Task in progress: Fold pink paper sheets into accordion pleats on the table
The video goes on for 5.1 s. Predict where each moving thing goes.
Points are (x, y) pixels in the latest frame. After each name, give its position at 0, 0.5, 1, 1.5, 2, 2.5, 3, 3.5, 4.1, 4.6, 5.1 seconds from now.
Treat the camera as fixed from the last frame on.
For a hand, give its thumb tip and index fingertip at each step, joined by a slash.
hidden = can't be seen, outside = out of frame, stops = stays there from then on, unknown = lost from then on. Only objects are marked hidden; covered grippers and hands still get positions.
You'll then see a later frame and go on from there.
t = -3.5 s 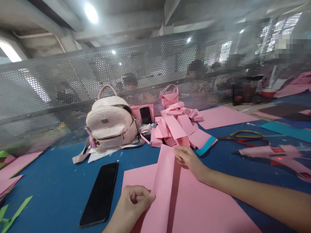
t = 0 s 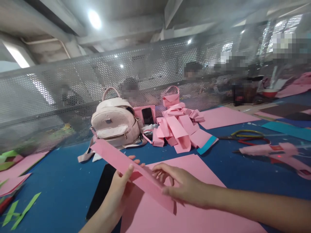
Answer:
creased pink paper sheet: (135, 173) (139, 169) (145, 174) (153, 176) (154, 181) (154, 168) (155, 168) (153, 160) (153, 172) (156, 178) (155, 174)
left hand: (133, 161)/(132, 157) (140, 167)/(135, 160) (146, 172)/(138, 160) (147, 175)/(145, 169) (141, 165)/(151, 163) (140, 171)/(138, 159) (140, 167)/(142, 164) (132, 160)/(137, 164) (139, 166)/(139, 155) (145, 173)/(146, 156) (141, 173)/(141, 168)
right hand: (159, 194)/(151, 171) (165, 166)/(157, 159) (166, 174)/(153, 158) (164, 160)/(159, 152) (166, 195)/(150, 157) (168, 167)/(159, 146) (169, 156)/(161, 149) (170, 143)/(170, 147) (164, 158)/(157, 142) (162, 166)/(162, 144) unknown

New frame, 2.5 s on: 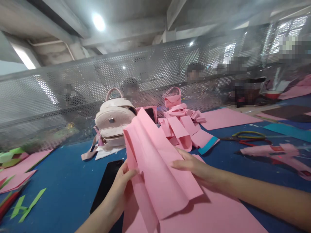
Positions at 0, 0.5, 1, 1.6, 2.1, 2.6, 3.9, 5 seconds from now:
creased pink paper sheet: (156, 165) (157, 165) (156, 158) (156, 169) (158, 174) (158, 171) (154, 161) (157, 164)
left hand: (143, 167)/(141, 157) (144, 163)/(145, 161) (136, 157)/(140, 161) (143, 163)/(141, 153) (148, 169)/(149, 153) (144, 170)/(144, 165) (138, 159)/(141, 158) (135, 156)/(138, 159)
right hand: (170, 164)/(161, 144) (171, 154)/(163, 148) (172, 142)/(172, 146) (167, 155)/(160, 141) (164, 163)/(164, 143) unknown

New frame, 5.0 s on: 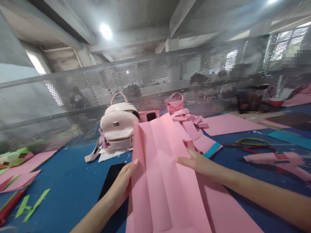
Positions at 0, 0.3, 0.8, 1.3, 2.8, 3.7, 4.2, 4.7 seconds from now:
creased pink paper sheet: (160, 168) (160, 162) (167, 169) (169, 179) (201, 232) outside (179, 216) (174, 212)
left hand: (139, 159)/(142, 163) (139, 159)/(144, 159) (144, 164)/(159, 172) (153, 176)/(154, 188) (150, 220)/outside (163, 219)/outside (149, 194)/(129, 214) (144, 191)/(120, 209)
right hand: (173, 158)/(168, 149) (174, 150)/(170, 139) (173, 155)/(169, 145) (175, 150)/(174, 126) (200, 174)/(205, 174) (175, 214)/(172, 218) (187, 166)/(189, 168) (208, 130)/(212, 135)

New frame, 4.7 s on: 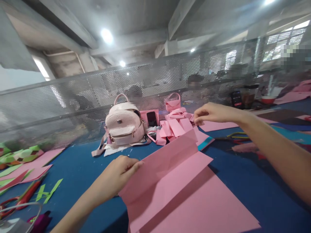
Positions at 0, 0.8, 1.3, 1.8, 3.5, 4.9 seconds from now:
creased pink paper sheet: (165, 173) (163, 170) (170, 182) (170, 181) (172, 187) (162, 175)
left hand: (144, 161)/(128, 173) (150, 163)/(150, 165) (148, 178)/(153, 154) (156, 193)/(155, 157) outside/(161, 180) (146, 163)/(148, 170)
right hand: (194, 121)/(198, 125) (175, 159)/(162, 155) (174, 157)/(170, 159) (172, 156)/(166, 159) unknown

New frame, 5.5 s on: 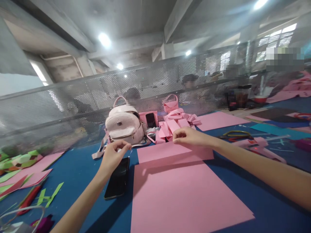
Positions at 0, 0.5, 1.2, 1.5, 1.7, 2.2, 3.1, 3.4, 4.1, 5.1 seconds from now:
creased pink paper sheet: (173, 154) (165, 160) (174, 159) (179, 157) (172, 153) (162, 144) (180, 163) (184, 165) (177, 166) (173, 169)
left hand: (132, 144)/(133, 149) (143, 157)/(144, 167) (144, 156)/(149, 161) (145, 157)/(150, 163) (141, 155)/(146, 160) (138, 145)/(141, 153) (169, 177)/(171, 162) (170, 181)/(168, 160) (163, 167)/(154, 186) (170, 173)/(174, 183)
right hand: (174, 142)/(177, 145) (161, 150)/(161, 153) (186, 141)/(191, 143) (202, 131)/(212, 135) (206, 112)/(209, 116) (190, 121)/(185, 121) (180, 169)/(170, 156) unknown

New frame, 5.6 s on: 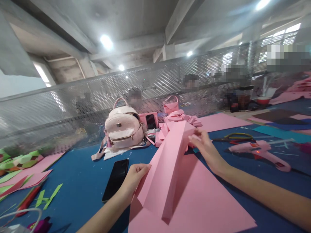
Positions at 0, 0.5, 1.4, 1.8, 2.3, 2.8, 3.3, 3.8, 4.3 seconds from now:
creased pink paper sheet: (166, 165) (159, 165) (159, 152) (160, 155) (164, 165) (162, 160) (159, 155) (156, 152) (151, 151)
left hand: (154, 163)/(153, 177) (141, 161)/(143, 162) (133, 155)/(138, 157) (128, 146)/(133, 143) (143, 163)/(147, 168) (141, 162)/(144, 168) (138, 160)/(141, 167) (137, 158)/(138, 167) (131, 153)/(135, 158)
right hand: (190, 135)/(189, 129) (150, 154)/(149, 153) (159, 139)/(160, 141) (160, 142)/(161, 144) (153, 159)/(153, 162) (159, 147)/(162, 149) (174, 131)/(177, 134) (173, 125)/(178, 128) (175, 124)/(174, 123)

